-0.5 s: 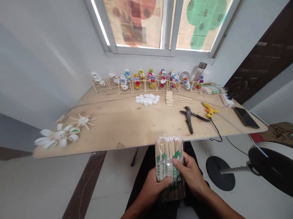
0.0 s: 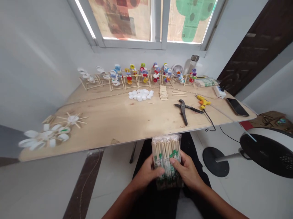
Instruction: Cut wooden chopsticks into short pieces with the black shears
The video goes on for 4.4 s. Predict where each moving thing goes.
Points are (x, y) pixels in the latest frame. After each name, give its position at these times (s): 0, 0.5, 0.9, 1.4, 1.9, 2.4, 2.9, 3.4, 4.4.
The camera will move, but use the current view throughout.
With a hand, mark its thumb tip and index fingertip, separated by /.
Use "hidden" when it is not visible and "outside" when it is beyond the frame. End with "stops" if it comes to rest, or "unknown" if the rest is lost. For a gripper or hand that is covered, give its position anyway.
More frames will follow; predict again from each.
large plastic pack of chopsticks: (167, 161) (172, 165) (173, 163) (170, 152) (174, 154) (171, 154) (170, 156) (169, 159) (168, 151)
left hand: (165, 169)/(167, 153) (174, 156)/(172, 151) (175, 158)/(174, 155) (173, 150)/(168, 143) (168, 160)/(170, 146) (169, 151)/(173, 146) (168, 149)/(174, 147) (166, 151)/(169, 151) (152, 139)/(150, 142)
right hand: (172, 159)/(168, 155) (176, 166)/(172, 164) (178, 168)/(173, 165) (178, 154)/(174, 145) (177, 152)/(172, 140) (175, 153)/(171, 144) (174, 150)/(173, 150) (171, 151)/(170, 152) (177, 143)/(176, 144)

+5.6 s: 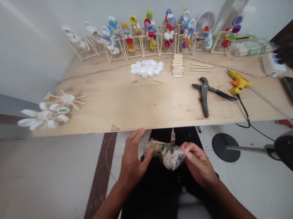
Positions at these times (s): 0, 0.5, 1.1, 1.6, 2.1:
large plastic pack of chopsticks: (169, 155) (172, 153) (172, 152) (181, 144) (183, 143)
left hand: (151, 149)/(146, 131) (156, 154)/(152, 135) (165, 144)/(167, 135) (165, 144)/(167, 137) (167, 126)/(169, 121)
right hand: (188, 153)/(187, 155) (187, 151)/(186, 152) (172, 167)/(177, 139) (173, 155)/(175, 142) (174, 147)/(176, 134)

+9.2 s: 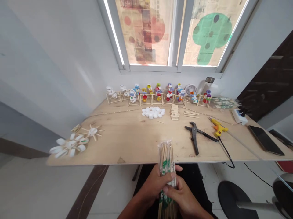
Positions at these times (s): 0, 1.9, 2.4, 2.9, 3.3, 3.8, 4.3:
bundle of wrapped chopsticks: (167, 176) (158, 122) (156, 124) (161, 126) (164, 128) (161, 143) (160, 144)
left hand: (177, 175)/(181, 170) (165, 116)/(165, 117) (162, 116)/(163, 117) (168, 134)/(166, 134) (169, 137)/(167, 135) (168, 139)/(169, 144) (168, 141)/(166, 142)
right hand: (163, 188)/(158, 182) (182, 145)/(176, 144) (163, 138)/(161, 138) (162, 135)/(166, 121) (159, 134)/(160, 130) (165, 130)/(162, 134) (167, 131)/(168, 135)

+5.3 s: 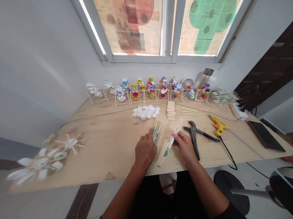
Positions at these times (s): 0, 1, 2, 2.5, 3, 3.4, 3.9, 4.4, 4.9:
bundle of wrapped chopsticks: (155, 135) (147, 146) stops
pair of wooden chopsticks: (168, 147) (176, 155) (165, 155) (187, 139) (167, 148) (165, 143) stops
pair of wooden chopsticks: hidden hidden hidden hidden hidden (158, 161) (162, 163) (164, 166) (173, 167)
clear and green chopstick wrapper: (168, 150) (177, 157) (168, 159) (150, 184) (147, 169) (146, 170) (146, 174) (160, 175) (163, 178)
clear and green chopstick wrapper: hidden hidden hidden hidden hidden (157, 161) (161, 162) (164, 167) (172, 169)
left hand: (153, 144)/(152, 130) (176, 169)/(179, 182) (164, 166)/(169, 180) (144, 197)/(148, 209) (154, 180)/(156, 182) (155, 177)/(159, 181) (158, 183)/(163, 188) (167, 186)/(172, 186) (167, 189)/(174, 200)
right hand: (174, 135)/(172, 138) (184, 132)/(178, 135) (176, 142)/(171, 141) (205, 122)/(204, 123) (174, 127)/(173, 129) (177, 132)/(179, 125) (167, 154)/(167, 147) (165, 157)/(170, 145) (174, 147)/(169, 157)

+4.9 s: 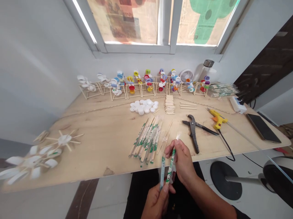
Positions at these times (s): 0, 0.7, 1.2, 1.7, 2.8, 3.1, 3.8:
pair of wooden chopsticks: (172, 161) (171, 160) (177, 137) (164, 148) stops
pair of wooden chopsticks: hidden hidden hidden hidden (157, 143) (156, 143) (156, 151)
clear and green chopstick wrapper: (163, 172) (164, 167) (142, 176) (112, 174) (128, 161) (129, 160) (133, 160)
clear and green chopstick wrapper: (172, 163) (168, 171) (148, 177) (127, 174) (139, 162) (141, 161) (140, 158)
clear and green chopstick wrapper: hidden hidden hidden hidden (157, 143) (156, 143) (156, 153)
left hand: (167, 182)/(173, 192) (170, 178)/(174, 180) (147, 190)/(150, 198) (133, 182)/(135, 187) (143, 173)/(145, 178) (144, 172)/(146, 178) (147, 165)/(148, 164)
right hand: (174, 141)/(168, 151) (172, 146)/(169, 151) (188, 117)/(186, 118) (176, 124)/(180, 116) (162, 132)/(163, 133) (161, 127)/(165, 129) (163, 127)/(167, 133)

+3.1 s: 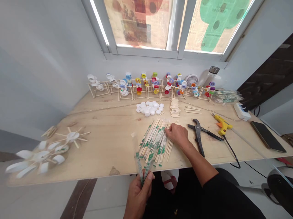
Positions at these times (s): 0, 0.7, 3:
pair of wooden chopsticks: (162, 145) (164, 153) (181, 139)
clear and green chopstick wrapper: (162, 145) (164, 154) hidden
left hand: (153, 173)/(153, 179) (157, 166)/(156, 165) unknown
right hand: (167, 130)/(171, 132) (171, 129)/(175, 135) (183, 118)/(181, 118)

